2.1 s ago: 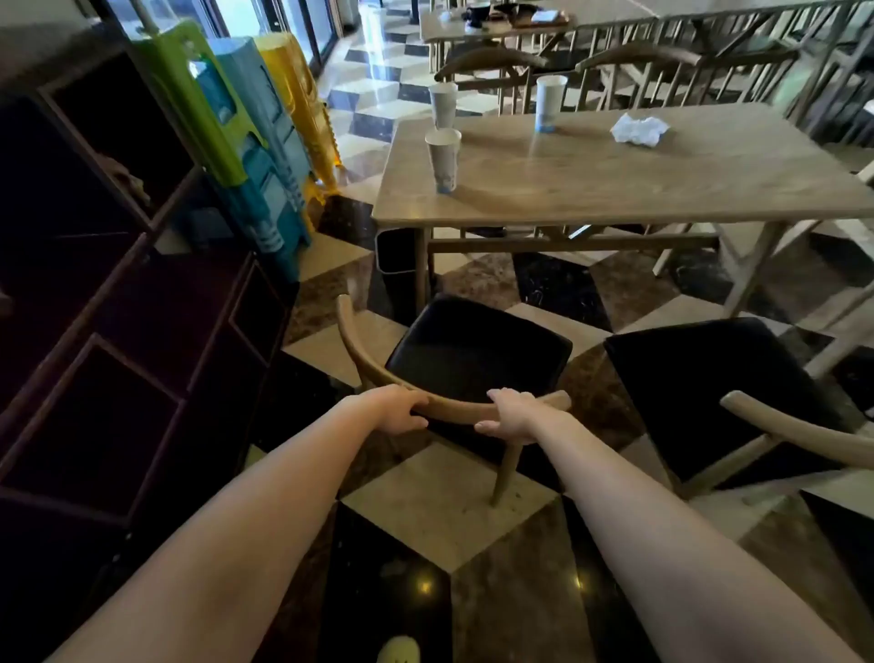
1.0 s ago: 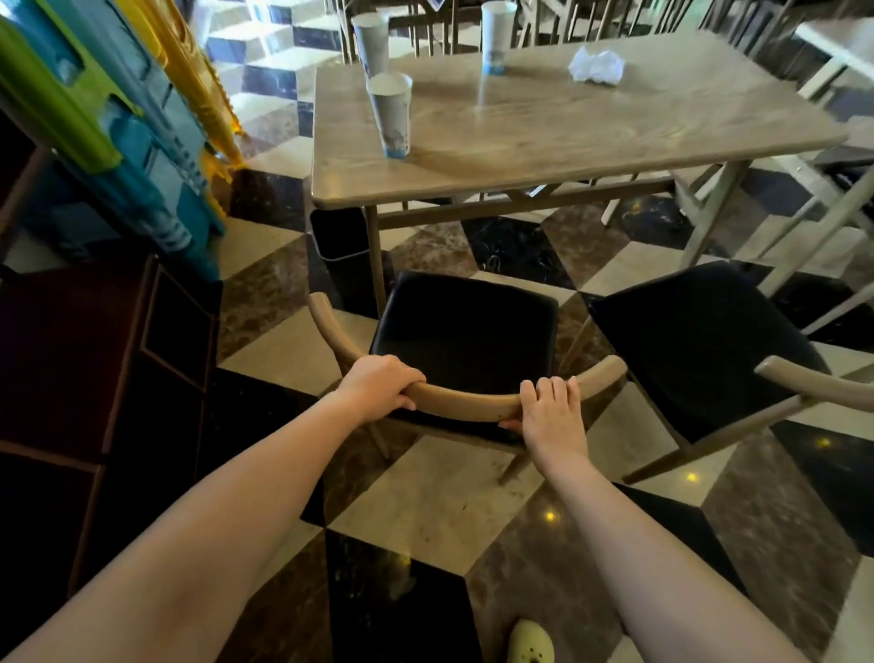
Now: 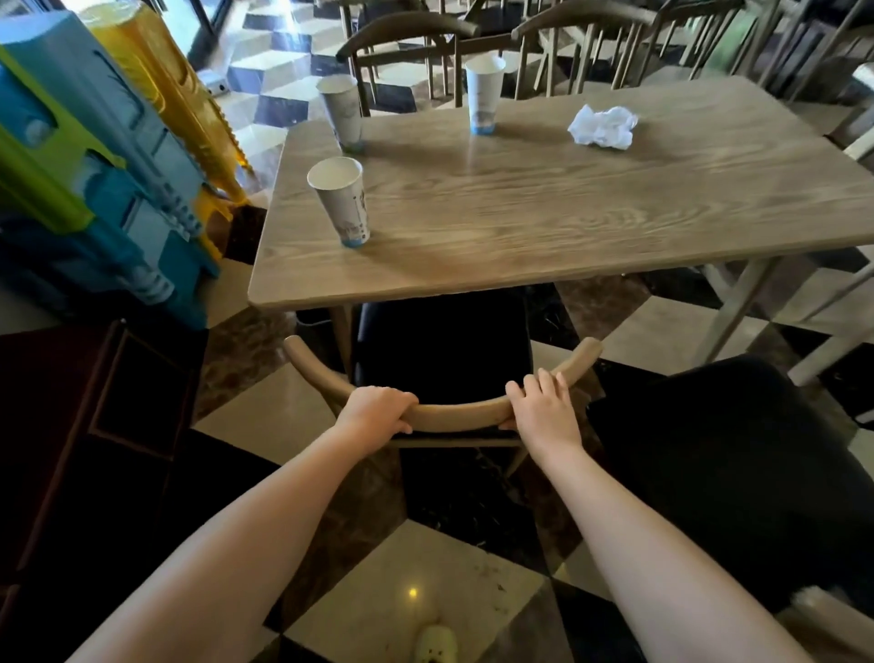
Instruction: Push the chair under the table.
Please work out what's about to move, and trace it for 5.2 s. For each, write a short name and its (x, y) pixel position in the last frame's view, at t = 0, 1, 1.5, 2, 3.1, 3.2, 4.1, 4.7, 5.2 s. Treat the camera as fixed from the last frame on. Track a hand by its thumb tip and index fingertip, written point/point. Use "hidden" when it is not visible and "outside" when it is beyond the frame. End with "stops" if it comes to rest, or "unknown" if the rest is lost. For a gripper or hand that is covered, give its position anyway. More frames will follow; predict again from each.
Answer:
wooden chair with black seat: (444, 372) (453, 359) (460, 363) stops
wooden chair with black seat: (744, 485) (744, 485) (744, 485) (744, 485) (783, 500) (775, 498) (791, 487) (727, 360) (715, 331)
left hand: (412, 423)/(418, 397) (449, 401)/(448, 381) (430, 431)/(439, 374) (573, 426)/(559, 403) outside outside outside (816, 416)/(800, 387) (761, 365)/(752, 344)
right hand: (519, 410)/(510, 380) (541, 393)/(550, 345) (523, 448)/(545, 392) (673, 499)/(678, 457) outside outside outside outside outside

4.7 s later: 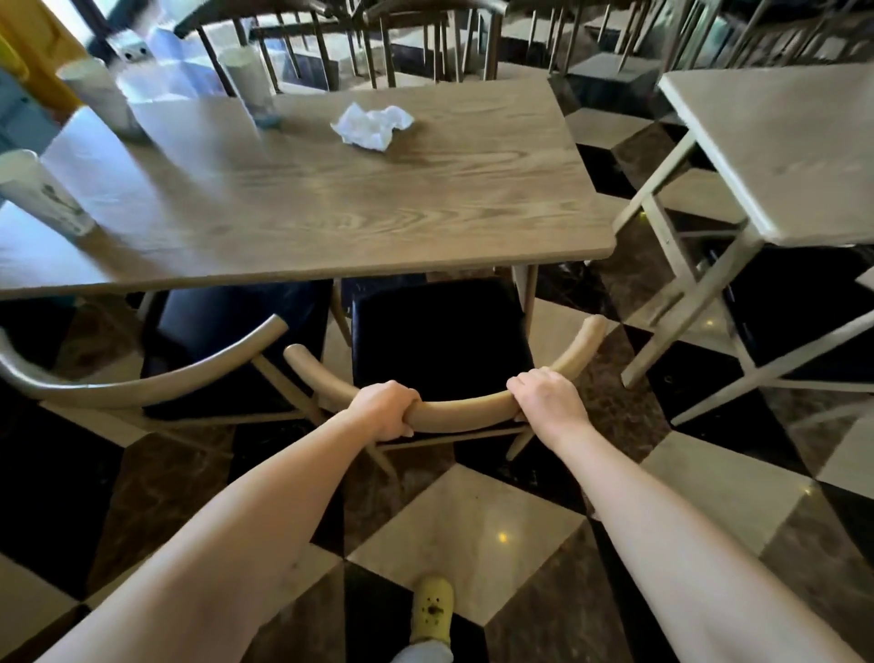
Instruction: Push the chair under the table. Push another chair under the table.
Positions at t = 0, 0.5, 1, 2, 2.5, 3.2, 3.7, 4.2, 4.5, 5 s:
wooden chair with black seat: (444, 366) (440, 339) (444, 336) (452, 60) stops
left hand: (415, 427)/(422, 399) (408, 376)/(416, 355) (437, 365)/(430, 353) (613, 213)/(604, 222) (566, 152)/(559, 162) (521, 125)/(519, 136) (508, 104)/(510, 114) (495, 57)/(495, 69) (502, 3)/(502, 17) outside/(463, 2)
right hand: (527, 392)/(515, 383) (522, 362)/(510, 350) (516, 341)/(506, 330) (691, 204)/(687, 217) (616, 126)/(616, 140) (544, 93)/(545, 100) (523, 85)/(529, 90) (516, 41)/(515, 54) outside/(514, 1) outside

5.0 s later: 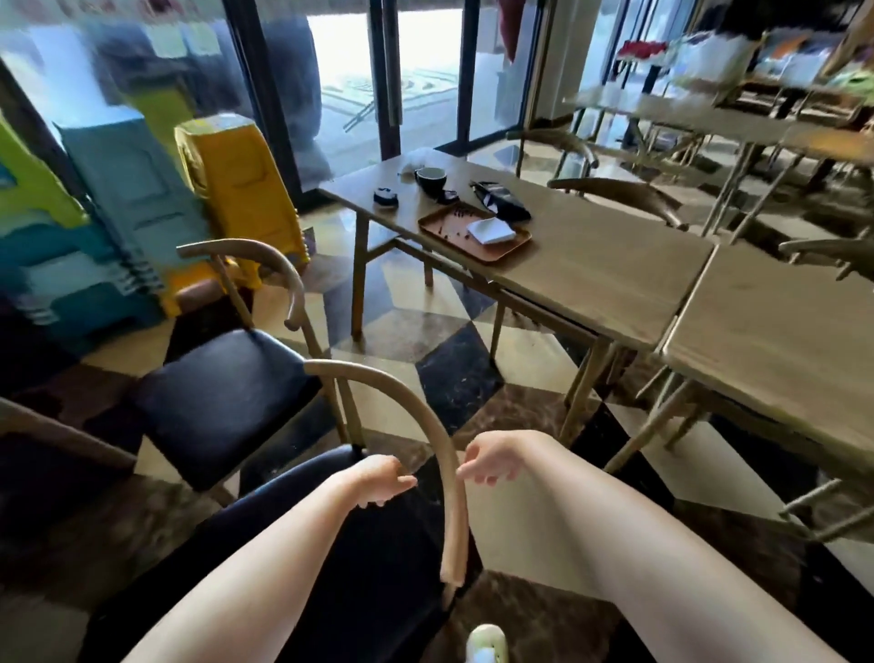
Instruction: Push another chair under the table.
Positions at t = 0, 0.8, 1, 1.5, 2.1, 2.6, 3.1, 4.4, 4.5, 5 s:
wooden chair with black seat: (335, 533) (351, 535) (348, 520) (348, 519) (295, 536) (251, 572) (267, 565) (209, 576) (202, 574) (160, 611)
left hand: (414, 476)/(398, 476) (419, 418)/(420, 430) (418, 422)/(422, 443) (454, 466)/(436, 471) (394, 491)/(371, 495) (313, 545)/(286, 550) (340, 518)/(319, 538) (284, 487)/(264, 512) (279, 485)/(260, 509) (220, 539)/(196, 562)
right hand: (452, 475)/(463, 471) (400, 386)/(394, 389) (398, 390)/(392, 399) (417, 398)/(392, 404) (363, 405)/(353, 407) (289, 439)/(253, 446) (313, 434)/(288, 445) (241, 422)/(223, 434) (246, 415)/(227, 425) (210, 452)/(183, 462)

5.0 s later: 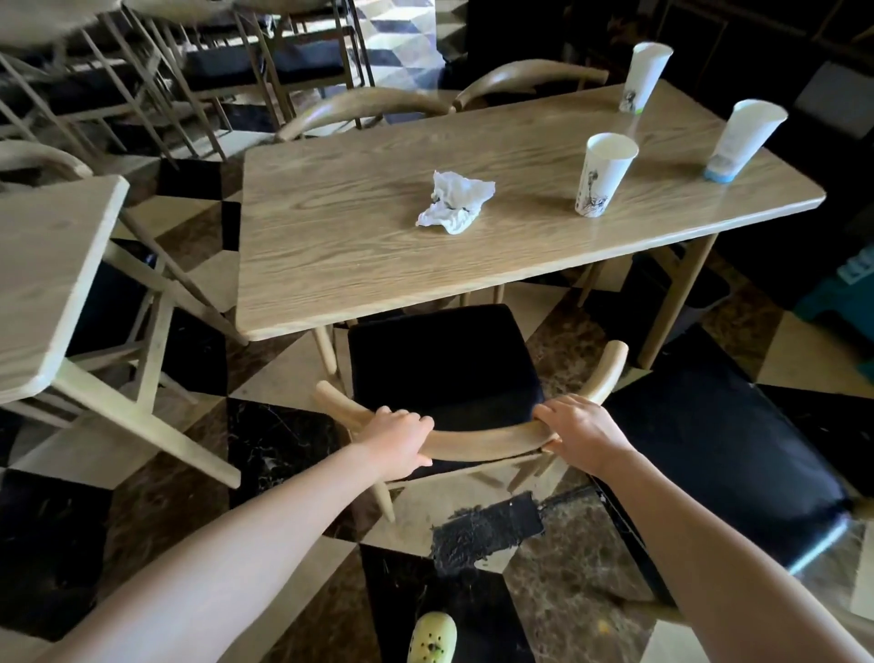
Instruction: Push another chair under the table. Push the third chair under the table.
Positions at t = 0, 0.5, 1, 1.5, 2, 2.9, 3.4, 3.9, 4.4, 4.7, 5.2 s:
wooden chair with black seat: (453, 396) (437, 373) (438, 372) (434, 363) (453, 374) stops
wooden chair with black seat: (744, 458) (744, 458) (744, 458) (744, 458) (744, 458) (740, 483) (748, 489) (770, 497) (792, 498) (794, 496) (788, 454)
left hand: (431, 448)/(424, 427) (397, 417)/(393, 396) (402, 416)/(401, 390) (471, 425)/(460, 377) (729, 567)/(692, 511) outside outside outside outside outside outside
right hand: (543, 444)/(537, 417) (497, 404)/(492, 382) (503, 404)/(494, 376) (528, 414)/(533, 385) (807, 623)/(790, 553) outside outside outside outside outside outside

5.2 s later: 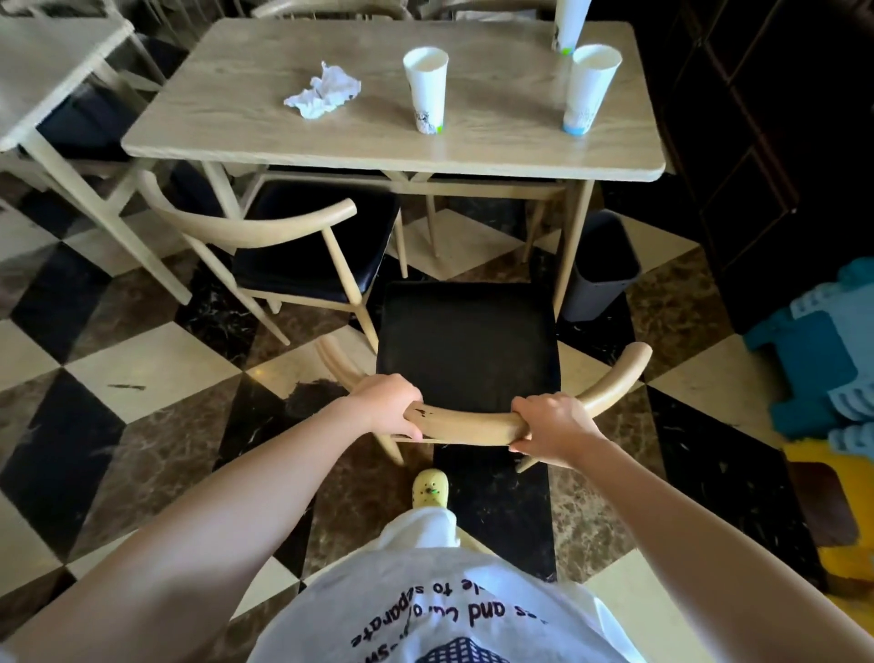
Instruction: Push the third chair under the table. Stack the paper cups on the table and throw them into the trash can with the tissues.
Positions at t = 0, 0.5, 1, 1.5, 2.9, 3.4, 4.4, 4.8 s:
wooden chair with black seat: (471, 372) (465, 327) (470, 292) (478, 265) stops
white paper cup with dark print: (426, 90) (426, 90) (426, 90) (426, 90) (426, 90) (426, 90) (469, 62) (522, 43)
left hand: (426, 434)/(418, 410) (414, 345)/(411, 327) (412, 287)/(409, 275) (424, 246)/(423, 232) (452, 220)/(449, 224) (414, 144)/(401, 151) (467, 76)/(467, 44) (523, 51)/(519, 24)
right hand: (508, 440)/(517, 420) (489, 364)/(500, 345) (480, 304)/(494, 288) (489, 261)/(500, 245) (521, 250)/(520, 249) (475, 131)/(482, 142) (501, 63)/(524, 31) (568, 69)/(601, 44)

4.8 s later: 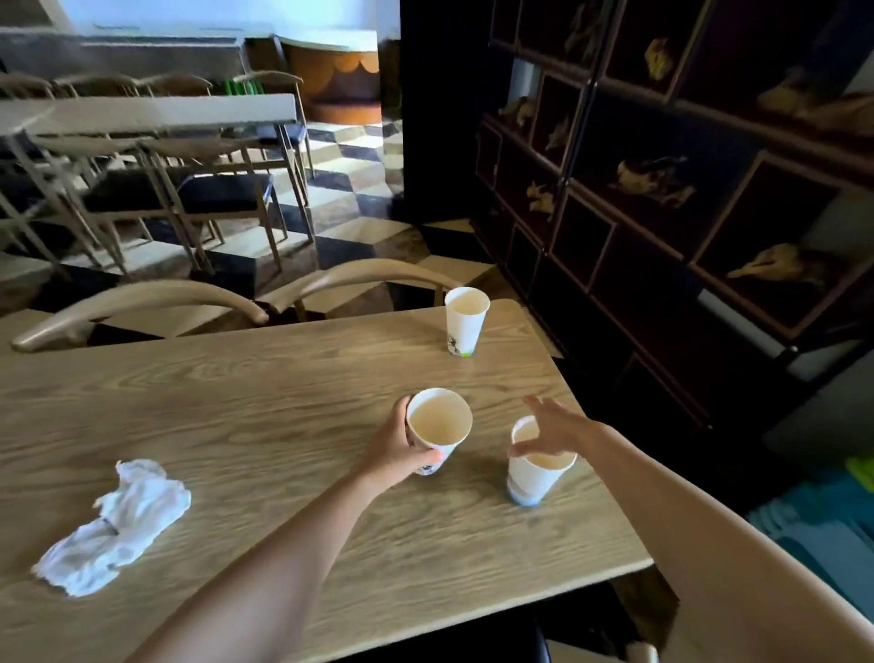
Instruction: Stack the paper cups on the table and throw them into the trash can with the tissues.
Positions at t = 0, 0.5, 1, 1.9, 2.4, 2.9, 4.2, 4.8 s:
white paper cup with green mark: (466, 321) (466, 321) (466, 321) (362, 293) (209, 390) outside (173, 415) (590, 473)
white paper cup with blue base: (537, 462) (501, 339) (451, 358) (357, 375) (222, 427) outside (149, 432) (603, 497)
white paper cup with dark print: (436, 429) (450, 392) (447, 371) (355, 390) (231, 440) outside (157, 449) (595, 512)
crumpled white tissue: (115, 526) (115, 526) (115, 526) (115, 526) (115, 526) (115, 526) (127, 403) (643, 485)
left hand: (444, 457)/(423, 400) (467, 402)/(440, 358) (456, 388)/(438, 344) (368, 400)/(337, 362) (237, 444)/(202, 406) outside (160, 467)/(142, 389) (628, 541)/(588, 446)
right hand: (507, 455)/(528, 397) (477, 320)/(482, 282) (449, 312)/(468, 274) (363, 310)/(354, 242) (195, 413)/(177, 342) (118, 473)/(132, 448) (108, 411)/(112, 358) (656, 503)/(631, 461)

